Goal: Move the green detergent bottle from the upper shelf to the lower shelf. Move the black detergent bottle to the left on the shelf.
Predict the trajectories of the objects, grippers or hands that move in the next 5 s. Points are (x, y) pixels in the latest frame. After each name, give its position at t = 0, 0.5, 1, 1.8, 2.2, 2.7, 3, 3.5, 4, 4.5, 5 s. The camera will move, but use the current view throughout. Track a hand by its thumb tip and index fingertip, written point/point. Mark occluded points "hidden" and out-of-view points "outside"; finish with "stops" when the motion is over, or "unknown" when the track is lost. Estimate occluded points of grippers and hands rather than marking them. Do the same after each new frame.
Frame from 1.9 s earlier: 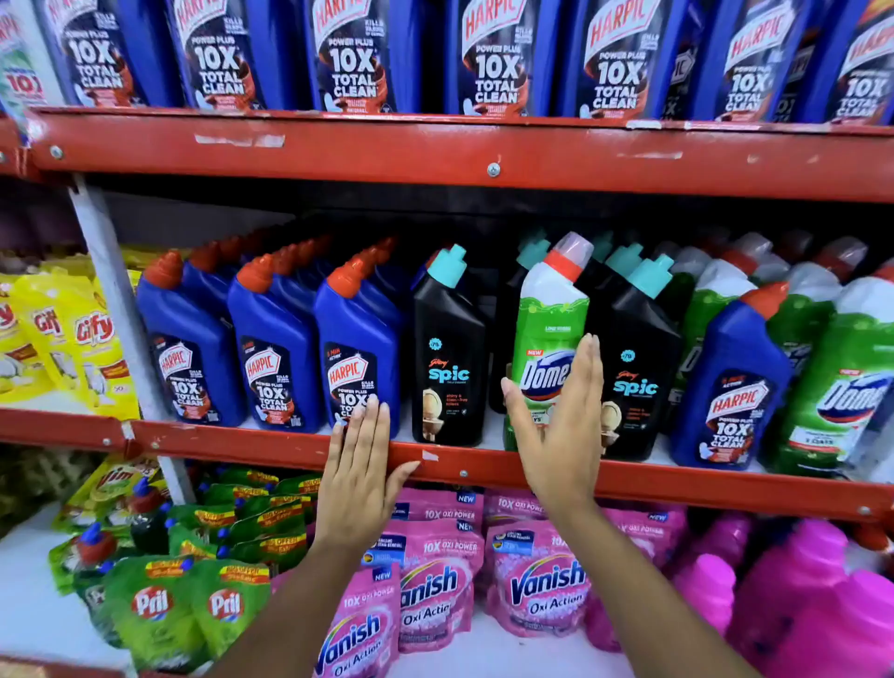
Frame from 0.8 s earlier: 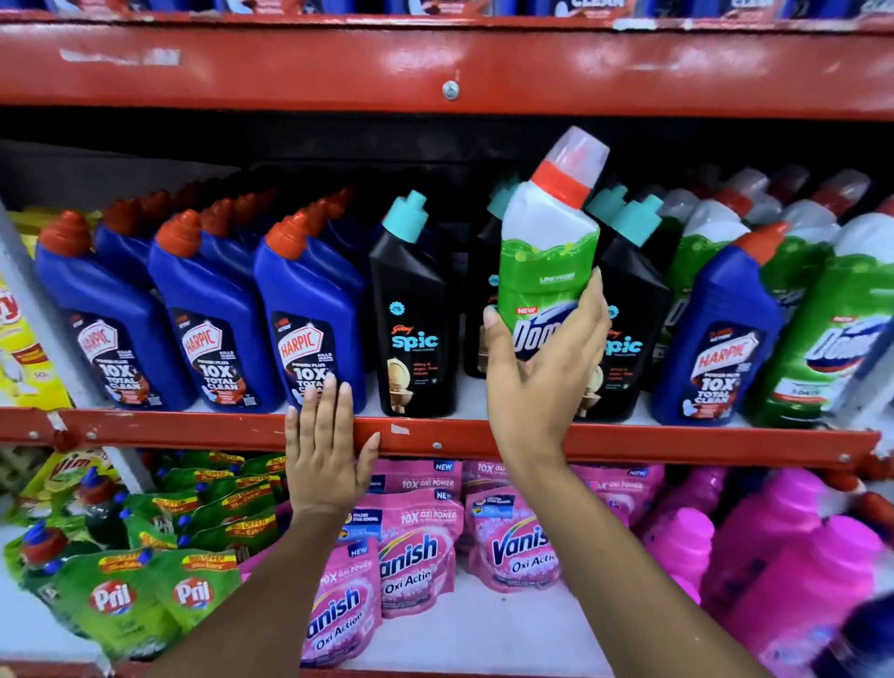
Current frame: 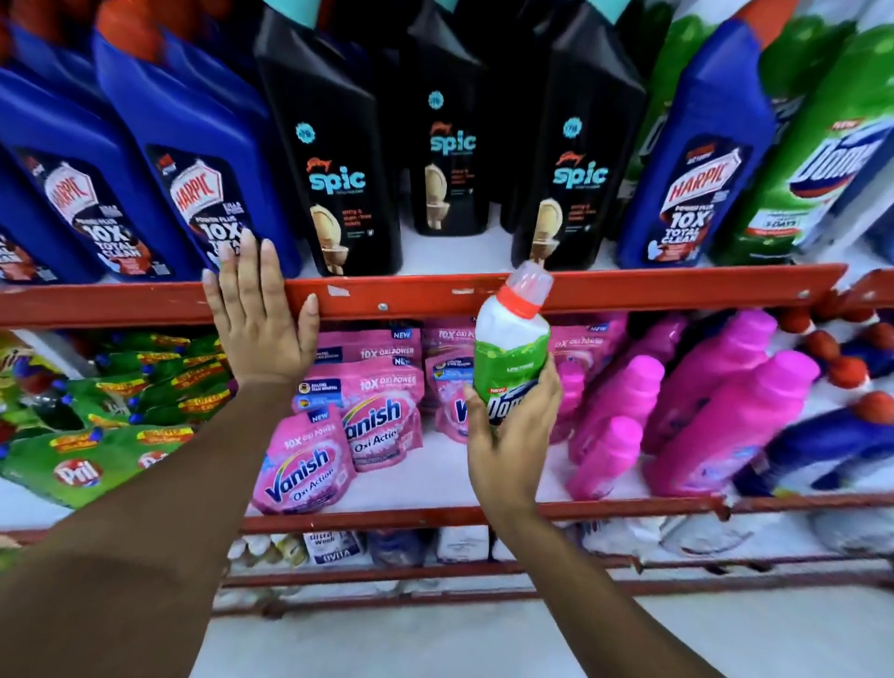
green Domex bottle with white top: (508, 363) (488, 410) (492, 431) (492, 446) stops
black Spic bottle with teal cap: (332, 148) (332, 148) (332, 148) (332, 148) (332, 148) (332, 148) (332, 148) (302, 137) (327, 151) (317, 146) (333, 153)
right hand: (472, 389)/(541, 357) (461, 424)/(516, 408) (459, 452)/(519, 424) (476, 414)/(546, 359) (438, 244)/(519, 162) (252, 99)/outside (245, 111)/(329, 32) (273, 65)/outside (259, 82)/outside (266, 86)/outside (276, 129)/(269, 15)

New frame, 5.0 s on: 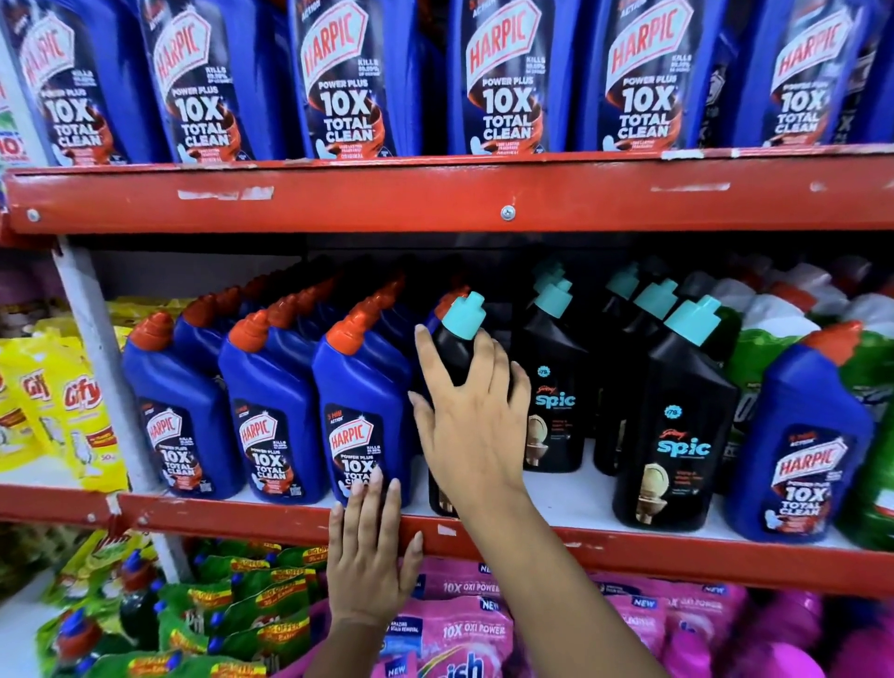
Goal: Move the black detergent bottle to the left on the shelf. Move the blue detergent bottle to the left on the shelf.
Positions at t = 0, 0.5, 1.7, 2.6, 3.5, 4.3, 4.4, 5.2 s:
black Spic bottle with teal cap: (458, 408) (501, 398) (567, 419) stops
blue Harpic bottle with orange cap: (798, 440) (798, 440) (798, 440) (798, 440) (789, 441) (456, 407) (446, 400) (446, 417)
right hand: (423, 397)/(436, 329) (465, 389)/(473, 322) (546, 440)/(568, 377) (758, 407)/(853, 371) (749, 399)/(835, 372) (417, 363)/(473, 351) (408, 357)/(463, 347) (405, 397)/(467, 366)

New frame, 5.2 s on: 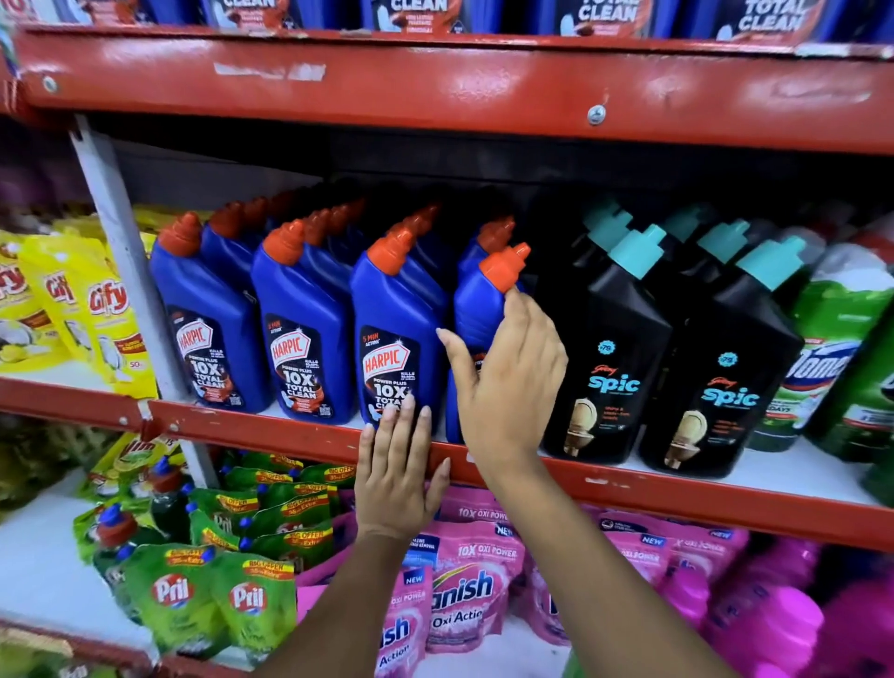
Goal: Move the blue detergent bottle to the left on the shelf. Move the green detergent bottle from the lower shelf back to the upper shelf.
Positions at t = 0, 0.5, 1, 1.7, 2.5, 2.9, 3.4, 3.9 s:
green Domex bottle with white top: (574, 667) (574, 667) (574, 667) (606, 655) (757, 604) outside outside (871, 370)
right hand: (447, 322)/(512, 296) (513, 471)/(563, 408) outside/(686, 644) (575, 672)/(639, 655) (735, 617)/(816, 592) (879, 469)/outside outside (851, 348)/outside

